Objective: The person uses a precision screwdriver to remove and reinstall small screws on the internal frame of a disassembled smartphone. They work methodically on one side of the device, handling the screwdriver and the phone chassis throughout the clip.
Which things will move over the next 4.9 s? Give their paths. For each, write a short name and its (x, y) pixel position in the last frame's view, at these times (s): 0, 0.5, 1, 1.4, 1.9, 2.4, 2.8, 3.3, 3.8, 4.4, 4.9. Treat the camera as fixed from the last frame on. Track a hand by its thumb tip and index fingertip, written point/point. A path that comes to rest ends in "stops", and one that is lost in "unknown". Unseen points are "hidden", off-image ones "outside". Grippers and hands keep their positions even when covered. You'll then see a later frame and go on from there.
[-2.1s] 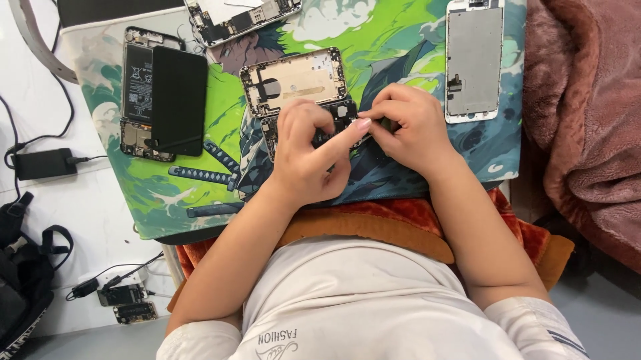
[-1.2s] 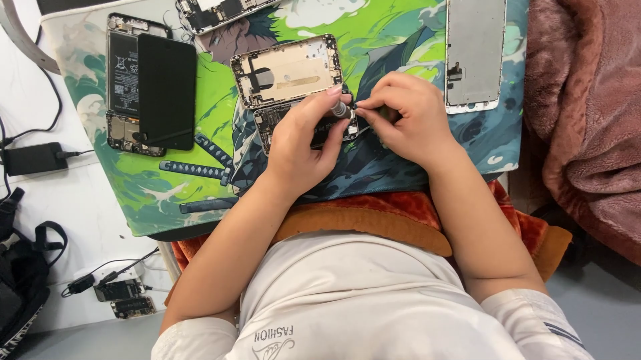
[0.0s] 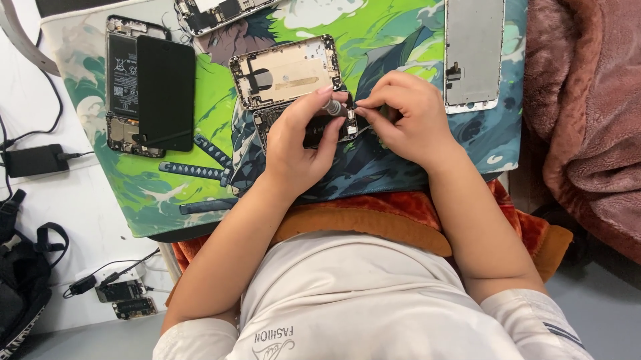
silver precision screwdriver: (337, 108) (336, 110) (318, 95) (335, 99) (339, 101) (352, 116) (350, 104) (342, 104) (326, 97) (292, 83) (304, 88)
left hand: (338, 117)/(327, 84) (337, 116)/(320, 90) (324, 104)/(304, 70) (341, 104)/(331, 72) (344, 108)/(342, 76) (328, 132)/(364, 109) (350, 112)/(364, 85) (347, 114)/(333, 79) (332, 105)/(308, 72) (304, 96)/(272, 68) (316, 99)/(289, 71)
right hand: (365, 100)/(361, 104) (355, 107)/(356, 112) (363, 99)/(360, 99) (358, 107)/(357, 108) (359, 107)/(358, 108) (364, 108)/(367, 116) (359, 105)/(359, 108) (358, 105)/(355, 108) (367, 98)/(362, 100) (374, 86)/(380, 89) (378, 84)/(376, 86)

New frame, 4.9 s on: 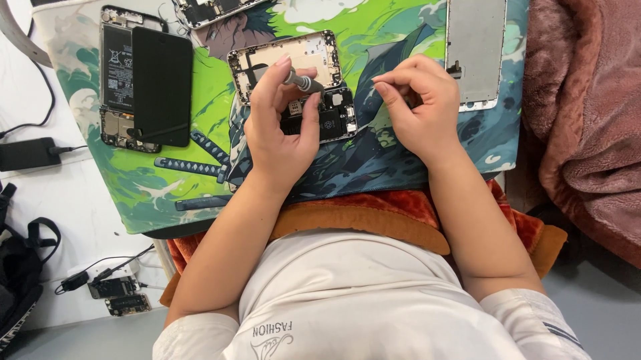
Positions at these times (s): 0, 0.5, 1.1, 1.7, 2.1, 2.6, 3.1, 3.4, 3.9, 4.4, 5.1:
silver precision screwdriver: (303, 83) (300, 82) (286, 75) (277, 72) (252, 72) (247, 67) (257, 71) (294, 82) (326, 93) (333, 98) (343, 109)
left hand: (315, 95)/(289, 65) (311, 95)/(280, 66) (302, 87)/(256, 53) (289, 82)/(240, 48) (261, 79)/(207, 49) (250, 75)/(199, 44) (265, 79)/(212, 50) (306, 91)/(271, 62) (332, 105)/(315, 78) (341, 107)/(315, 74) (345, 119)/(342, 97)
right hand: (378, 81)/(376, 82) (423, 60)/(433, 68) (436, 53)/(424, 59) (422, 64)/(432, 69) (429, 60)/(434, 68) (440, 52)/(427, 60) (430, 60)/(435, 69) (425, 62)/(435, 69) (379, 86)/(386, 87) (353, 102)/(352, 103) (354, 99)/(358, 97)

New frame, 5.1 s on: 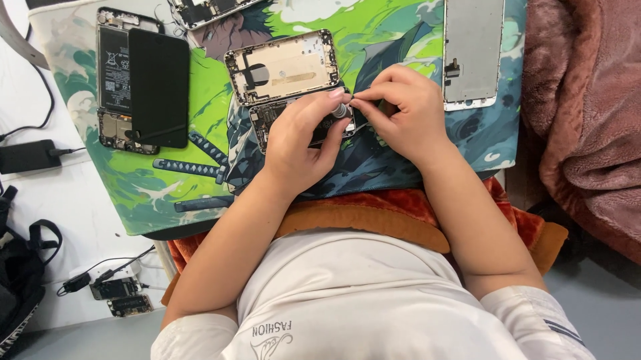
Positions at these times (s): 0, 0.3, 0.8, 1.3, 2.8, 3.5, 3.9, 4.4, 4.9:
silver precision screwdriver: (340, 109) (342, 106) (355, 122) (351, 125) (345, 104) (326, 88) stops
left hand: (343, 119)/(340, 97) (344, 116)/(343, 92) (332, 135)/(372, 129) (332, 142)/(366, 125) (349, 113)/(347, 88) (340, 102)/(315, 69) stops

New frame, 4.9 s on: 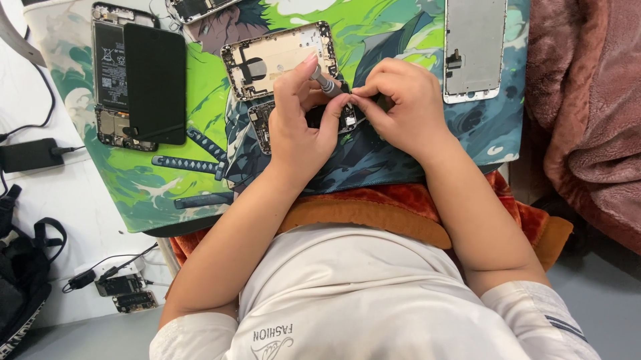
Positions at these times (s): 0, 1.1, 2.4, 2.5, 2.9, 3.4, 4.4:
silver precision screwdriver: (327, 85) (326, 86) (353, 109) (355, 116) (354, 109) (348, 105) (349, 106)
left hand: (343, 96)/(314, 62) (342, 99)/(316, 67) (343, 115)/(358, 100) (337, 129)/(371, 120) (325, 129)/(363, 113) (344, 114)/(350, 94) (348, 113)/(351, 93)

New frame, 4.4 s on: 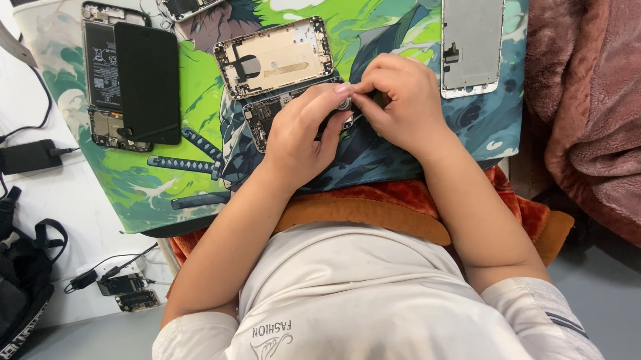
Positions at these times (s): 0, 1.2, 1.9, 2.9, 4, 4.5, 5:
silver precision screwdriver: (344, 103) (341, 102) (343, 101) (342, 102) (341, 101) (343, 102) (351, 116)
left hand: (343, 110)/(345, 89) (342, 108)/(344, 90) (342, 106)/(344, 89) (340, 107)/(343, 90) (340, 107)/(343, 89) (345, 108)/(346, 86) (356, 118)/(361, 111)

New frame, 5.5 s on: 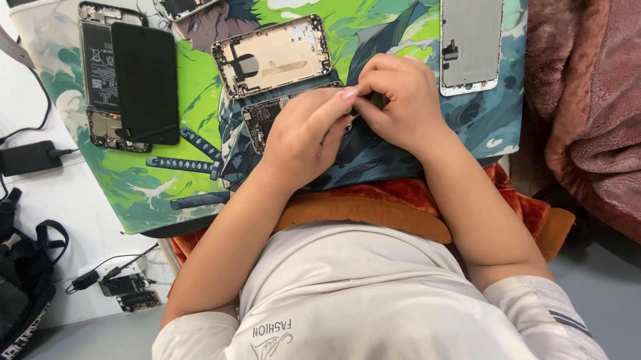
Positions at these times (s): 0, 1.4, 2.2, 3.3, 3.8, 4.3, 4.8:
left hand: (343, 115)/(351, 94) (343, 112)/(344, 89) (342, 111)/(342, 89) stops

